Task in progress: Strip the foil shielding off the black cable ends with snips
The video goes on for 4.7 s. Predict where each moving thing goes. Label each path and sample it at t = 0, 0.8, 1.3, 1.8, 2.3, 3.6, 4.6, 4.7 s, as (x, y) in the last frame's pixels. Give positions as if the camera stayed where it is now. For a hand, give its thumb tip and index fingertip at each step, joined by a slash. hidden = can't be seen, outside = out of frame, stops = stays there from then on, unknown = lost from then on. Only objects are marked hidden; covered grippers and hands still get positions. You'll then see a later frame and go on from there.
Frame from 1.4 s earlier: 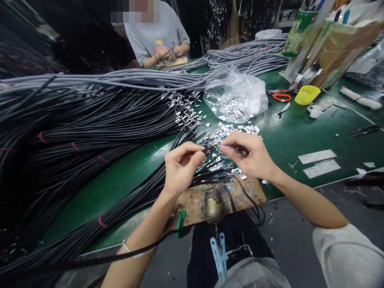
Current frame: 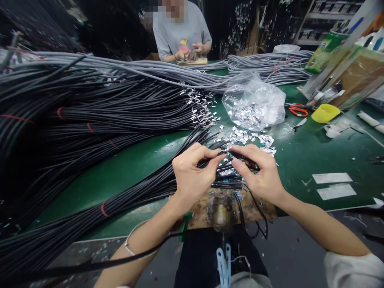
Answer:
dark metal snips: (246, 162) (248, 163) (261, 158) (260, 160) (246, 176) (255, 161) (258, 159) (258, 147)
black cable: (220, 154) (220, 153) (223, 159) (223, 159) (226, 165) (227, 159) (227, 158) (228, 162)
left hand: (222, 153)/(220, 158) (224, 155)/(223, 157) (227, 159)/(226, 165) (225, 158)/(225, 164) (234, 164)/(229, 179) (230, 160)/(223, 167) (228, 156)/(227, 168) (229, 159)/(226, 167)
right hand: (234, 161)/(227, 150) (236, 157)/(228, 151) (234, 157)/(231, 158) (236, 159)/(230, 155) (238, 165)/(229, 162) (239, 159)/(235, 157) (239, 155)/(236, 155) (235, 155)/(233, 157)

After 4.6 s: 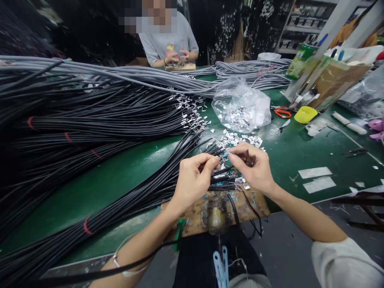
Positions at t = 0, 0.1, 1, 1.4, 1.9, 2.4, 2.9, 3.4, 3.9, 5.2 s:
dark metal snips: (248, 159) (248, 148) (246, 162) (246, 163) (246, 164) (251, 155) (243, 151) (267, 137) (250, 155) (241, 153)
left hand: (219, 158)/(219, 170) (221, 161)/(218, 169) (213, 163)/(212, 168) (213, 163)/(212, 168) (214, 161)/(216, 168) (222, 165)/(220, 169) (221, 162)/(220, 174) (223, 161)/(215, 180) (221, 163)/(222, 175) (218, 162)/(218, 171)
right hand: (230, 156)/(227, 156) (226, 157)/(224, 159) (228, 161)/(218, 159) (227, 160)/(217, 158) (229, 159)/(222, 156) (225, 160)/(232, 160) (226, 154)/(231, 159) (247, 138)/(247, 142) (227, 162)/(232, 166) (228, 152)/(221, 158)

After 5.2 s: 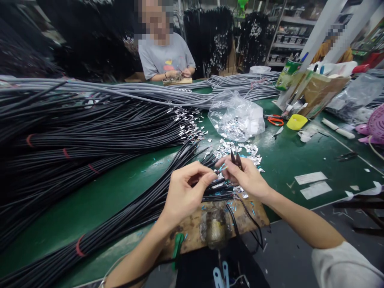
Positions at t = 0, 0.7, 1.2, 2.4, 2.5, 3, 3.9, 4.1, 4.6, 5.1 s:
dark metal snips: (237, 162) (242, 171) (243, 172) (239, 160) (237, 159) (239, 163) (245, 155) (263, 146) (245, 190) (248, 166)
left hand: (215, 173)/(215, 181) (211, 170)/(213, 181) (213, 173)/(212, 174) (216, 173)/(218, 186) (216, 172)/(218, 183) (218, 169)/(213, 190) (215, 168)/(207, 190) (213, 167)/(206, 188) (214, 168)/(211, 187) (215, 170)/(214, 186)
right hand: (224, 162)/(218, 168) (225, 168)/(214, 168) (226, 168)/(215, 169) (224, 170)/(226, 173) (223, 172)/(224, 174) (225, 165)/(229, 171) (233, 153)/(237, 158) (241, 144)/(241, 147) (225, 176)/(222, 176) (226, 167)/(224, 167)

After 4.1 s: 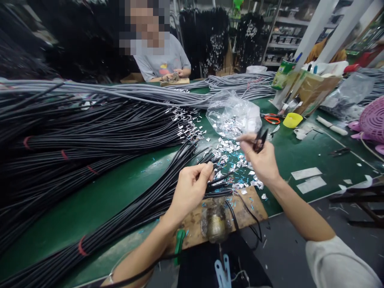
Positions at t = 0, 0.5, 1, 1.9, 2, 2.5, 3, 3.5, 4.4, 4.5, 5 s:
dark metal snips: (260, 142) (244, 184) (246, 161) (241, 166) (240, 171) (254, 154) (237, 155) (243, 135) (236, 158) (236, 158) (248, 158)
black cable: hidden hidden hidden hidden hidden hidden (202, 158) (210, 143) (212, 155) (210, 154) (218, 162)
left hand: (213, 163)/(207, 184) (214, 164)/(211, 183) (215, 166)/(215, 182) (217, 168)/(220, 173) (218, 170)/(218, 173) (207, 162)/(207, 169) (205, 164)/(206, 160) (212, 149)/(217, 144) (213, 157)/(213, 158) (213, 157)/(213, 157) (221, 163)/(221, 175)
right hand: (239, 141)/(239, 144) (225, 171)/(221, 171) (226, 163)/(223, 163) (222, 164)/(218, 166) (225, 167)/(220, 167) (236, 150)/(234, 157) (230, 154)/(222, 150) (225, 136)/(228, 138) (223, 155)/(216, 152) (223, 155)/(215, 152) (224, 161)/(224, 160)

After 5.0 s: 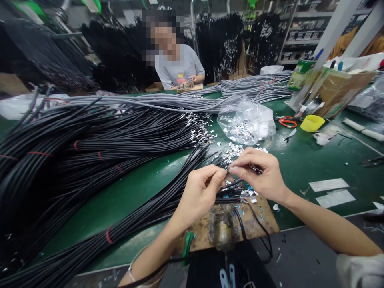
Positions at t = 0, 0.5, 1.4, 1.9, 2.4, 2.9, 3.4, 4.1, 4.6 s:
dark metal snips: (254, 168) (255, 169) (239, 174) (244, 177) (252, 165) (245, 178) (249, 166) (250, 157) (257, 175)
black cable: (224, 170) (226, 176) (210, 169) (215, 171) (215, 176) (216, 177) (222, 179) stops
left hand: (227, 172)/(227, 183) (227, 173)/(224, 192) (206, 166)/(208, 186) (211, 171)/(215, 188) (212, 173)/(211, 194) (216, 176)/(218, 188) (219, 178)/(225, 180) (222, 177)/(223, 190) (225, 176)/(226, 188)
right hand: (230, 170)/(230, 168) (231, 175)/(234, 179) (227, 173)/(219, 167) (229, 175)/(217, 178) (234, 163)/(226, 171) (229, 174)/(226, 191) (233, 170)/(230, 176) (231, 157)/(236, 166) (235, 172)/(228, 169)

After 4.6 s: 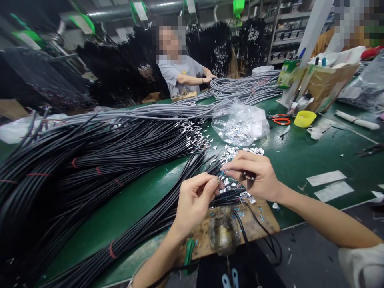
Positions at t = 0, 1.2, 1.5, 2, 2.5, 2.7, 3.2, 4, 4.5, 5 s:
dark metal snips: (248, 175) (244, 172) (243, 172) (241, 164) (243, 167) (239, 197) (236, 174) (239, 173) (243, 168) (242, 164)
black cable: (217, 179) (215, 178) (215, 177) (215, 180) (212, 178) (216, 178) (206, 176) (209, 174) (214, 182) (219, 182)
left hand: (219, 179)/(221, 191) (219, 179)/(212, 189) (221, 178)/(213, 189) (214, 182)/(213, 187) (212, 179)/(213, 187) (216, 180)/(213, 185) (208, 181)/(205, 187) (207, 180)/(206, 180) (214, 179)/(216, 196) (219, 182)/(219, 187)
right hand: (227, 174)/(220, 172) (227, 174)/(222, 171) (226, 174)/(222, 173) (221, 176)/(225, 178) (225, 172)/(222, 175) (231, 186)/(219, 176) (223, 175)/(214, 168) (224, 172)/(215, 170) (225, 171)/(221, 169) (222, 174)/(229, 168)

